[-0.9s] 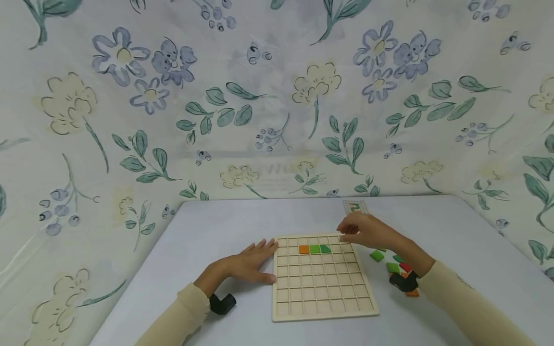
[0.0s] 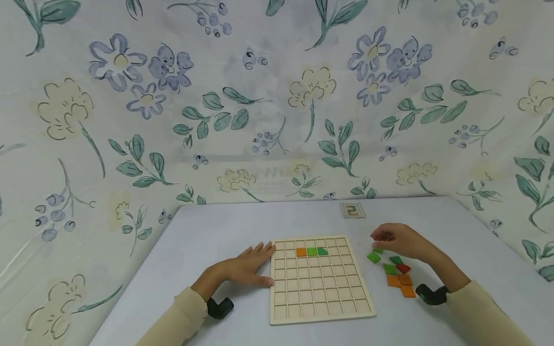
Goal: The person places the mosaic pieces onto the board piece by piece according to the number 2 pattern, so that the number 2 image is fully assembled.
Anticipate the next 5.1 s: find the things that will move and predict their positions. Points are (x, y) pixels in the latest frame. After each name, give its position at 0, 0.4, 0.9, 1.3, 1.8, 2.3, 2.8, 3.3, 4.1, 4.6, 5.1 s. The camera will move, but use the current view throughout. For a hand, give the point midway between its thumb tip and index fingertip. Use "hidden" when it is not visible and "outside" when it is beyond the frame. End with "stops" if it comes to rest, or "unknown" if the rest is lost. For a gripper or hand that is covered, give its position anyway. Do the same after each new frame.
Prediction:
light green square tile: (378, 250) (378, 250) (378, 250) (378, 250) (378, 248) (379, 248) (380, 246) (376, 244) (354, 247) (338, 247) (328, 249)
right hand: (356, 241) (363, 243) (362, 247) (361, 249) (361, 249) (361, 250) (362, 247) (359, 244) (337, 245) (323, 247) (313, 250)

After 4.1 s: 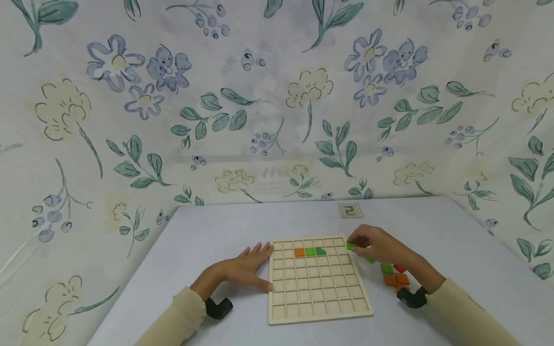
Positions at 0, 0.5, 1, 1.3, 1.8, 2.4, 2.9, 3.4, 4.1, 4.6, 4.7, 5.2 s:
light green square tile: (351, 246) (336, 247) (326, 249) (324, 251) (322, 254) (323, 258) stops
right hand: (335, 245) (321, 247) (311, 250) (309, 252) (307, 255) (308, 259) (307, 260) (307, 261) (307, 262) (308, 262) (308, 261) (323, 251)

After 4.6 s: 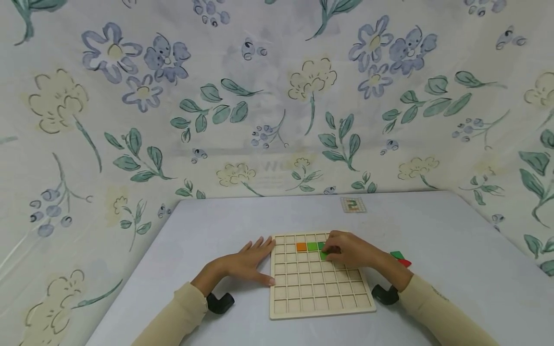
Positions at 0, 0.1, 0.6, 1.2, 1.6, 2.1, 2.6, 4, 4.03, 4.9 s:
dark green quarter-circle tile: (397, 255) (397, 255) (397, 255) (397, 255) (397, 255) (393, 251) (394, 250) (389, 245) (388, 245) (360, 249)
right hand: (309, 256) (310, 256) (325, 246) (367, 245) (379, 252) (375, 250) (373, 253) (369, 248) (368, 248) (341, 251)

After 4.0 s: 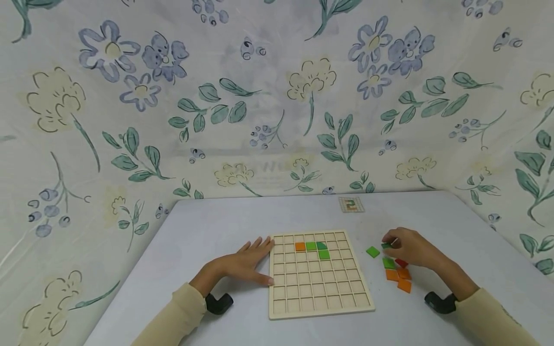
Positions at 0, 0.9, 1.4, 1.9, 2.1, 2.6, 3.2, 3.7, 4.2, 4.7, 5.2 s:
dark green quarter-circle tile: (387, 245) (359, 249) (341, 250) (331, 252) (330, 254) (327, 259) (326, 261) stops
right hand: (367, 248) (340, 251) (322, 254) (312, 256) (310, 258) (308, 263) stops

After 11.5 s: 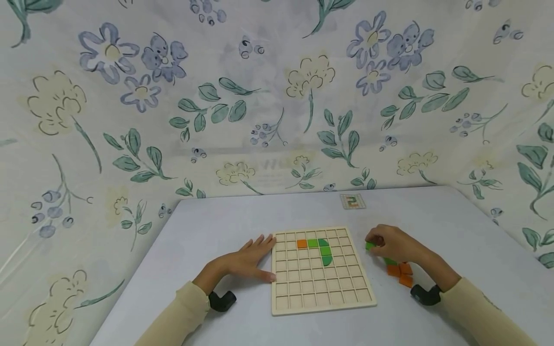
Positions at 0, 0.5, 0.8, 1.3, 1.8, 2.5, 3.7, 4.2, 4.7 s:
light green square tile: (370, 246) (364, 244) (353, 245) (337, 245) (325, 249) (315, 259) stops
right hand: (353, 246) (347, 244) (337, 245) (321, 246) (309, 253) (299, 260) stops

